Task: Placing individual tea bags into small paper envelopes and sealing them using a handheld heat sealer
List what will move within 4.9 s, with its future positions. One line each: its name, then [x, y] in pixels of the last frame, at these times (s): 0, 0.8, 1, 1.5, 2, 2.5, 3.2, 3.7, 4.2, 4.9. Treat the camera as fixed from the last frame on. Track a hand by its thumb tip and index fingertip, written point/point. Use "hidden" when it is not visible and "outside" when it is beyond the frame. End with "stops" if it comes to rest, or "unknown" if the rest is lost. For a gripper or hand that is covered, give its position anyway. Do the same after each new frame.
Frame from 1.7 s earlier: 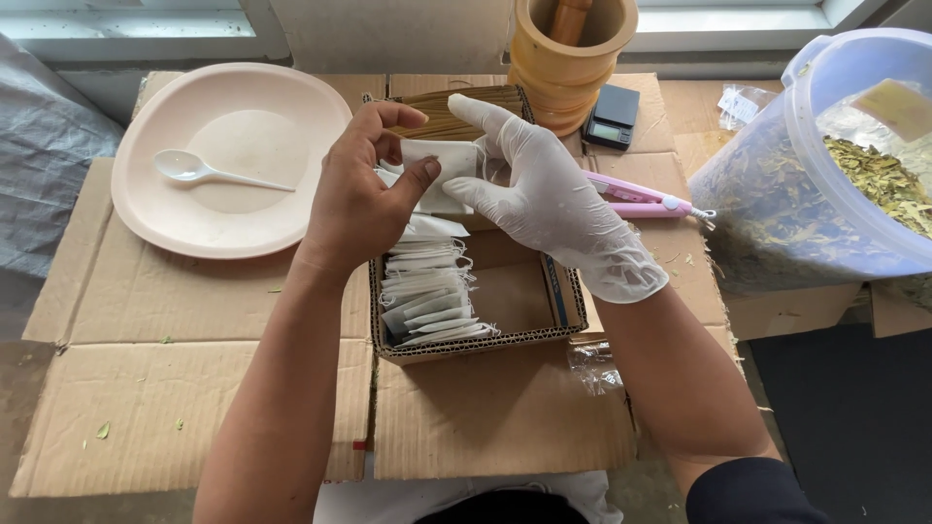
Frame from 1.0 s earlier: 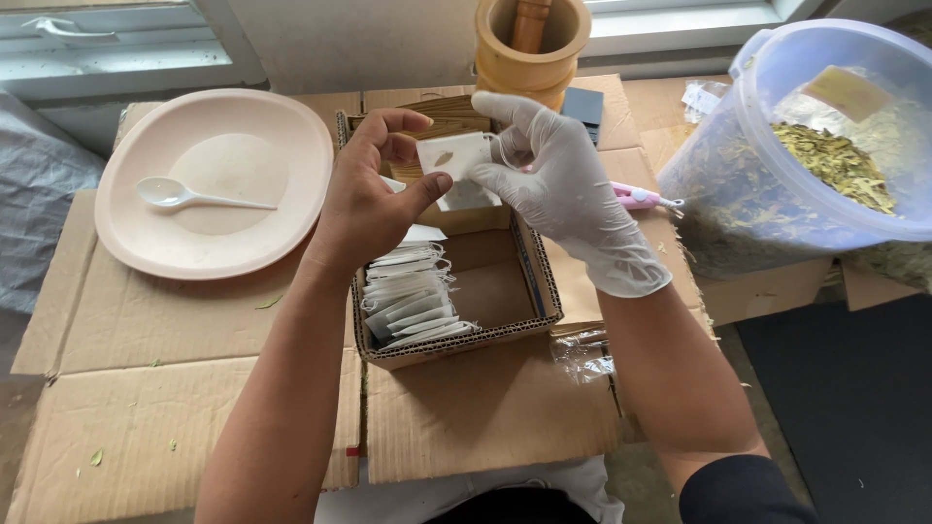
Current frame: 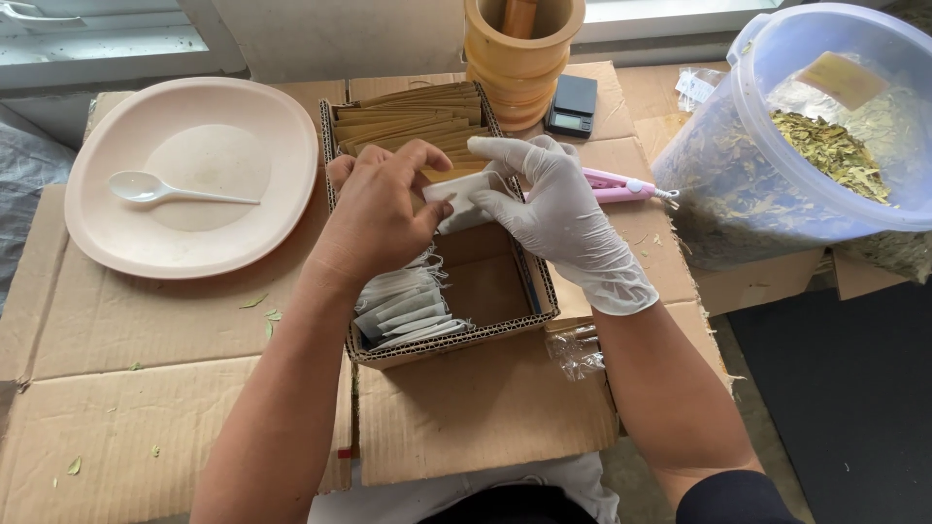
white tea bag: [462, 202] [462, 213] [463, 211] [465, 224] stops
pink handheld heat sealer: [615, 188] [615, 188] [615, 188] [615, 188] [615, 188] [615, 188] [623, 164] [637, 137] [631, 55] [433, 102]
left hand: [451, 212]/[445, 175] [444, 211]/[435, 204] [446, 206]/[435, 204] [448, 197]/[439, 189] [470, 190]/[470, 168] [612, 151]/[590, 156] [648, 213]/[598, 151] [585, 229]/[583, 144] [557, 132]/[575, 24] [420, 194]/[419, 185]
right hand: [471, 202]/[466, 147] [488, 200]/[471, 158] [486, 201]/[470, 157] [486, 188]/[481, 152] [480, 186]/[478, 165] [591, 158]/[585, 136] [607, 208]/[602, 176] [635, 180]/[620, 162] [594, 123]/[611, 72] [482, 160]/[476, 95]

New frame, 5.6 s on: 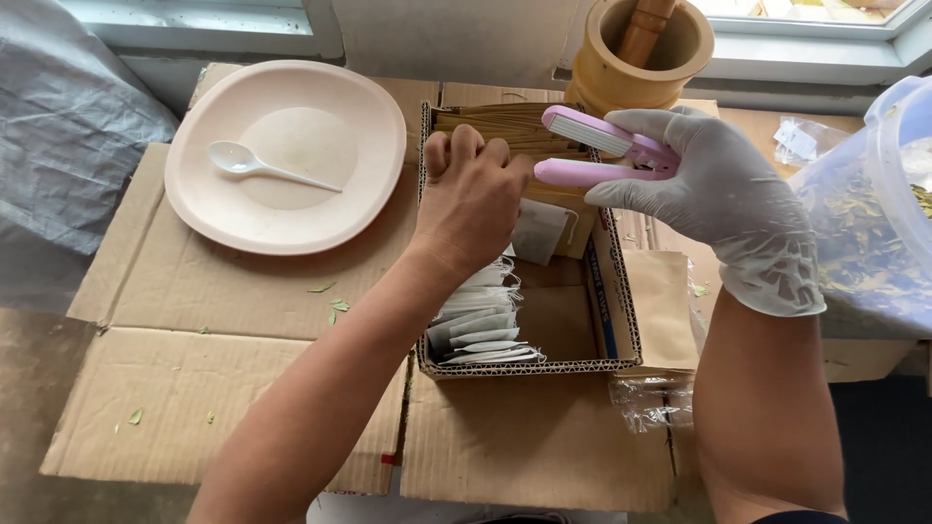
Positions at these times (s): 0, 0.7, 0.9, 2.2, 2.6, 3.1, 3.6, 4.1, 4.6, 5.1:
white tea bag: [539, 230] [539, 224] [540, 223] [538, 209] [535, 208] [533, 218] [540, 218] stops
pink handheld heat sealer: [606, 150] [628, 152] [630, 150] [610, 173] [605, 171] [589, 180] [595, 180] stops
left hand: [480, 193]/[512, 186] [494, 193]/[504, 198] [504, 183]/[512, 187] [504, 195]/[478, 183] [512, 203]/[486, 178] [517, 208]/[484, 186] [523, 214]/[492, 179] [540, 208]/[520, 179] [536, 207]/[517, 178] [542, 222]/[519, 164]
right hand: [590, 196]/[588, 158] [601, 196]/[615, 157] [603, 190]/[626, 173] [604, 190]/[586, 169] [595, 193]/[582, 168] [578, 205]/[577, 195] [571, 199]/[565, 176] [577, 196]/[567, 181] [585, 198]/[568, 180] [582, 192]/[567, 173]

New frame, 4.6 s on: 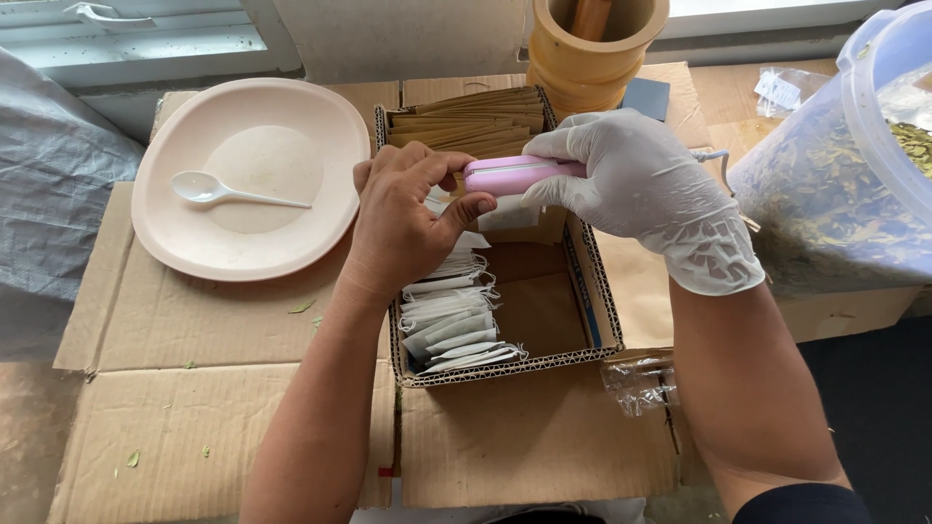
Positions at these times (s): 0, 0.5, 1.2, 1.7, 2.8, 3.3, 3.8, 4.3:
white tea bag: [510, 211] [507, 209] [505, 206] [505, 205] [499, 206] [501, 206] [501, 207] [492, 202]
left hand: [492, 202]/[474, 174] [502, 217]/[473, 159] [478, 206]/[467, 142] [478, 205]/[468, 147] [474, 202]/[458, 147] [486, 196]/[471, 170] [484, 188]/[480, 175] [474, 186]/[465, 158]
right hand: [544, 187]/[526, 169] [539, 181]/[524, 162] [523, 185]/[523, 154] [519, 185]/[521, 153] [535, 181]/[517, 154] [517, 189]/[525, 168] [518, 189]/[524, 167] [507, 181]/[521, 165]

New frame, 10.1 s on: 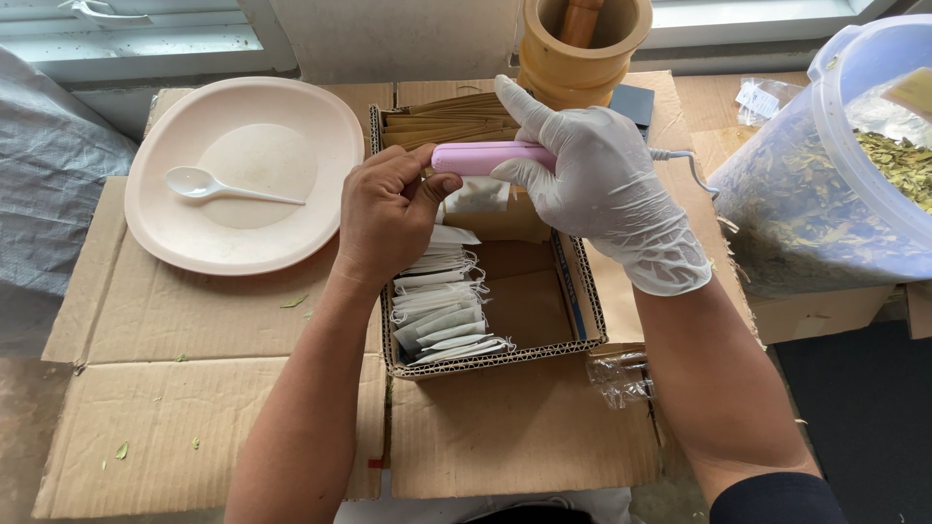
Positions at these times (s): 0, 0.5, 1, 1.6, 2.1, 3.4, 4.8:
white tea bag: [478, 195] [479, 195] [480, 194] [479, 195] [479, 196] [480, 197] [510, 238]
pink handheld heat sealer: [494, 157] [494, 159] [495, 159] [494, 160] [494, 160] [494, 161] [520, 162]
left hand: [457, 171]/[449, 177] [458, 171]/[448, 176] [459, 171]/[451, 176] [461, 171]/[452, 174] [458, 173]/[454, 172] [459, 173]/[450, 181] [499, 237]/[446, 116]
right hand: [504, 165]/[502, 81] [504, 165]/[502, 83] [503, 168]/[503, 85] [503, 166]/[506, 82] [503, 166]/[505, 85] [503, 168]/[502, 91] [526, 177]/[530, 98]

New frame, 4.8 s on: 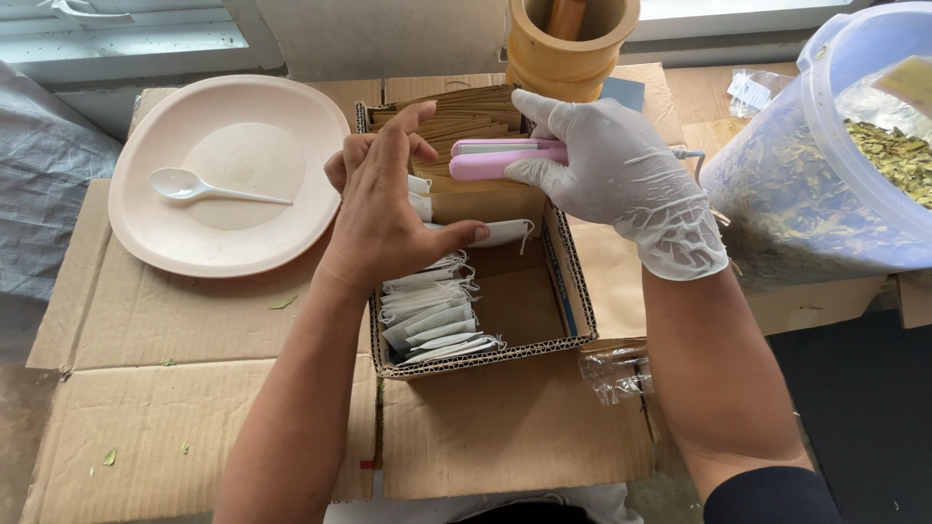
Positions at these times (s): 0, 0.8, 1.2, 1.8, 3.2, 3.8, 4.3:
pink handheld heat sealer: [508, 159] [609, 151] [654, 170] [630, 178] [639, 188] [626, 177] [626, 177]
left hand: [487, 235]/[431, 113] [595, 159]/[588, 108] [652, 177]/[634, 145] [611, 184]/[604, 164] [612, 206]/[605, 183] [605, 249]/[593, 211] [598, 229]/[593, 202]
right hand: [513, 173]/[517, 93] [610, 185]/[626, 83] [643, 194]/[673, 114] [617, 194]/[639, 121] [635, 198]/[629, 164] [619, 245]/[620, 214] [612, 249]/[615, 219]

